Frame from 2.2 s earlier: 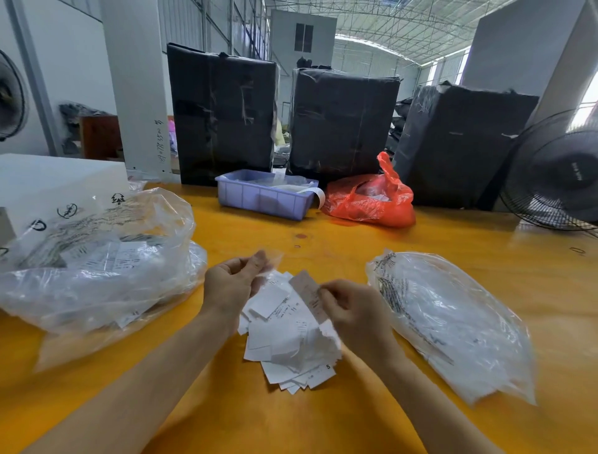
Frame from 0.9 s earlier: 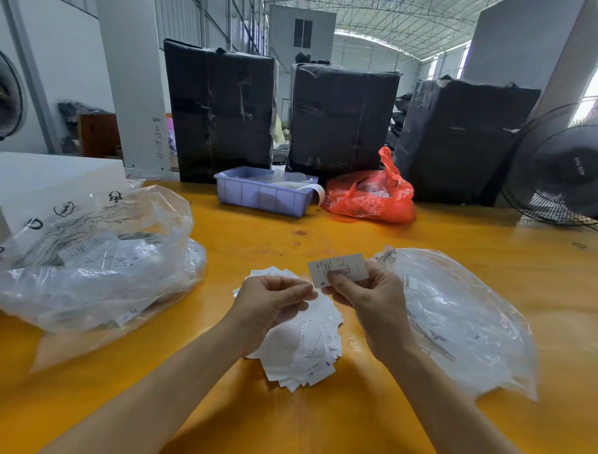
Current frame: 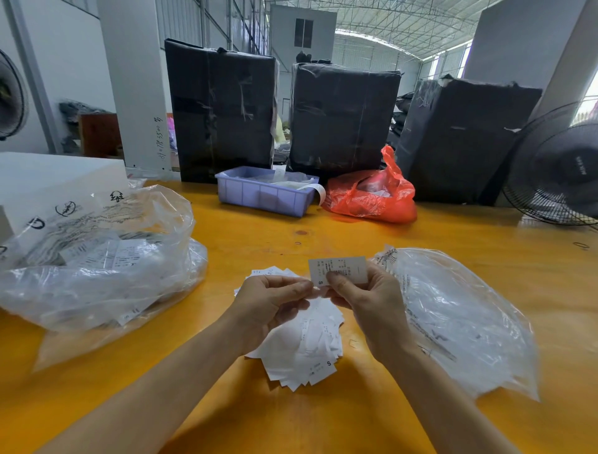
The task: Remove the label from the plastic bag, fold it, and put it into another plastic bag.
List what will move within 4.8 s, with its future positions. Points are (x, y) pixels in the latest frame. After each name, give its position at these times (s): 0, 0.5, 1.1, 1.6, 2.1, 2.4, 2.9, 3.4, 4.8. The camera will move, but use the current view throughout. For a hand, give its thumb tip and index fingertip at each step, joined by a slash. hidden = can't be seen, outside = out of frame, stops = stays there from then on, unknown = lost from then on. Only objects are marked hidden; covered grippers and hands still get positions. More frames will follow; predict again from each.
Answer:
white paper label: (337, 271) (331, 283) (342, 273) (340, 274) (338, 277) (332, 285) (323, 286) (310, 291) hidden
left hand: (312, 287)/(314, 286) (306, 280)/(306, 282) (306, 282)/(310, 285) (308, 284)/(312, 286) (309, 284)/(316, 286) (307, 282)/(311, 284) (309, 287)/(311, 290) (307, 265)/(318, 277) (86, 251)/(81, 246)
right hand: (328, 274)/(330, 269) (320, 287)/(318, 284) (332, 274)/(333, 273) (330, 276)/(331, 276) (328, 277)/(331, 279) (325, 287)/(329, 292) (325, 281)/(320, 287) (296, 299)/(301, 264) (410, 315)/(425, 308)

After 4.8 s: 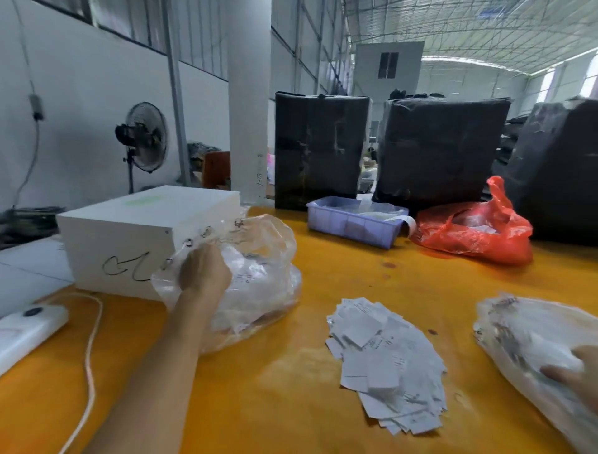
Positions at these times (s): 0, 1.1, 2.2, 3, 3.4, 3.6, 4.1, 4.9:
white paper label: hidden hidden (384, 371) (430, 320) (412, 349) (457, 306) (440, 316) (426, 329)
small clear plastic sleeve: hidden (423, 307) (372, 295) (393, 312) (394, 313) (396, 313) (400, 320) (392, 319)
left hand: (216, 266)/(212, 261) (422, 329)/(423, 332) (376, 299)/(361, 293) (404, 323)/(392, 308) (402, 323)/(393, 309) (404, 322)/(393, 306) (411, 336)/(400, 315) (413, 335)/(399, 317)
right hand: (530, 378)/(553, 374) (443, 310)/(439, 315) (369, 371)/(373, 341) (447, 313)/(440, 319) (416, 345)/(408, 336) (455, 316)/(459, 311) (430, 318)/(434, 323) (419, 331)/(422, 337)

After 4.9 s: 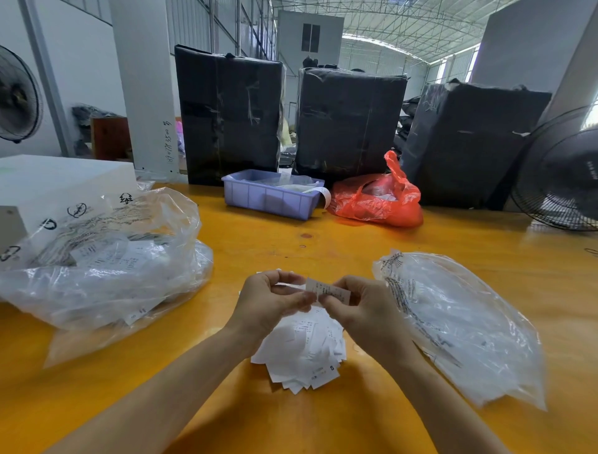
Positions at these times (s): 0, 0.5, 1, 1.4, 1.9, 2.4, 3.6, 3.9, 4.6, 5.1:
white paper label: (327, 291) (313, 299) (295, 301) (315, 301) (268, 255) hidden hidden hidden hidden hidden
white paper label: hidden hidden hidden hidden hidden hidden hidden (289, 337) (321, 290) (334, 282)
small clear plastic sleeve: (297, 286) (311, 295) (298, 295) (314, 296) (267, 251) hidden hidden hidden hidden hidden
small clear plastic sleeve: hidden hidden hidden hidden hidden hidden (257, 258) (261, 265) (286, 276) (307, 295)
left hand: (316, 299)/(305, 283) (314, 290)/(312, 290) (310, 267)/(315, 272) (316, 282)/(315, 299) (262, 246)/(256, 247) (93, 246)/(79, 239) (260, 264)/(254, 258) (267, 272)/(258, 258) (286, 271)/(286, 276) (310, 297)/(308, 297)
right hand: (321, 294)/(323, 299) (322, 293)/(322, 288) (302, 295)/(303, 288) (332, 283)/(340, 271) (356, 271)/(358, 260) (428, 312)/(429, 314) (295, 310)/(293, 298) (282, 324)/(282, 318) (327, 291)/(320, 294) (339, 274)/(337, 269)

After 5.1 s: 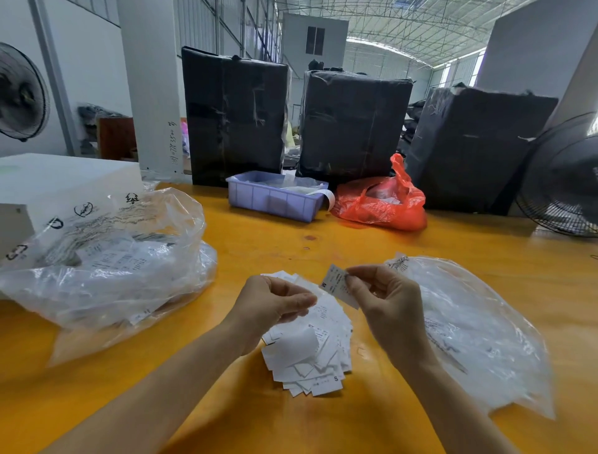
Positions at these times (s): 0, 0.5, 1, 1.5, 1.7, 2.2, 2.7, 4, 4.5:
white paper label: (340, 286) (336, 292) (338, 294) (338, 292) (338, 293) (337, 297) (331, 308) (328, 320) (303, 312)
small clear plastic sleeve: (312, 298) (317, 301) (320, 299) (320, 300) (321, 301) (317, 299) (321, 299) (327, 302) (309, 297)
left hand: (315, 300)/(313, 300) (320, 306)/(318, 304) (323, 295)/(324, 303) (322, 298)/(326, 307) (323, 296)/(328, 307) (318, 289)/(324, 305) (322, 295)/(324, 308) (328, 292)/(332, 319) (317, 274)/(327, 285)
right hand: (345, 277)/(343, 272) (339, 284)/(334, 277) (342, 284)/(337, 279) (344, 284)/(339, 275) (341, 285)/(336, 277) (341, 288)/(334, 284) (332, 295)/(327, 294) (322, 307)/(322, 292) (308, 306)/(307, 289)

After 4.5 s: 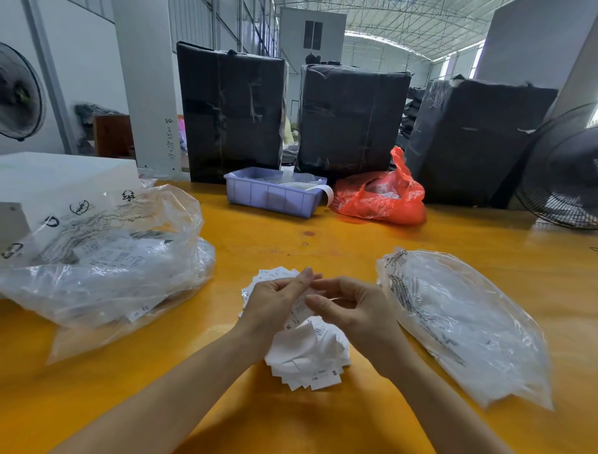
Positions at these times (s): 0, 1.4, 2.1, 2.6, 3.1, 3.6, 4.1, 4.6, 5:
white paper label: (291, 345) (291, 345) (291, 345) (291, 345) (291, 345) (291, 345) (291, 345) (291, 345) (280, 340)
small clear plastic sleeve: hidden hidden (358, 268) (317, 284) (311, 280) (297, 277) (278, 268) (262, 261) (265, 260)
left hand: (314, 269)/(325, 280) (106, 228)/(71, 220) (301, 251)/(296, 256) (304, 279)/(303, 284) (310, 278)/(306, 279) (303, 288)/(302, 281) (292, 278)/(276, 265) (286, 271)/(274, 265) (284, 267)/(281, 270)
right hand: (305, 300)/(305, 284) (430, 317)/(429, 314) (365, 269)/(365, 265) (335, 284)/(333, 282) (307, 297)/(317, 276) (321, 291)/(330, 268) (318, 333)/(279, 330) (280, 336)/(277, 311) (278, 336)/(280, 315)

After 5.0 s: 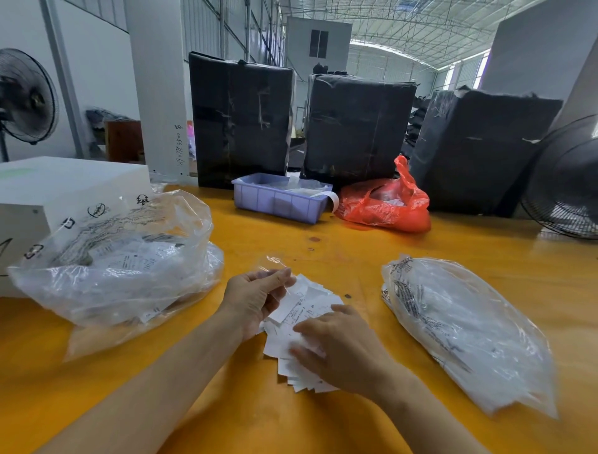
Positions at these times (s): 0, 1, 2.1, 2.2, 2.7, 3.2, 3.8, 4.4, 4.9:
white paper label: (288, 343) (335, 291) (338, 310) (340, 308) (340, 312) (335, 315) (352, 312) (357, 302) (363, 295)
small clear plastic sleeve: (274, 265) (296, 283) (297, 281) (301, 284) (301, 281) (303, 279) (331, 290) (330, 312) (336, 307)
left hand: (292, 272)/(289, 275) (310, 284)/(299, 279) (318, 289)/(312, 285) (320, 292)/(313, 285) (315, 285)/(316, 286) (324, 285)/(317, 281) (335, 295)/(339, 283) (328, 316)/(328, 316) (335, 303)/(333, 304)
right hand: (286, 339)/(287, 319) (336, 298)/(337, 299) (334, 298)/(327, 298) (337, 295)/(331, 299) (337, 298)/(332, 308) (332, 303)/(328, 312) (337, 295)/(330, 300) (342, 297)/(345, 289) (350, 288)/(350, 276)

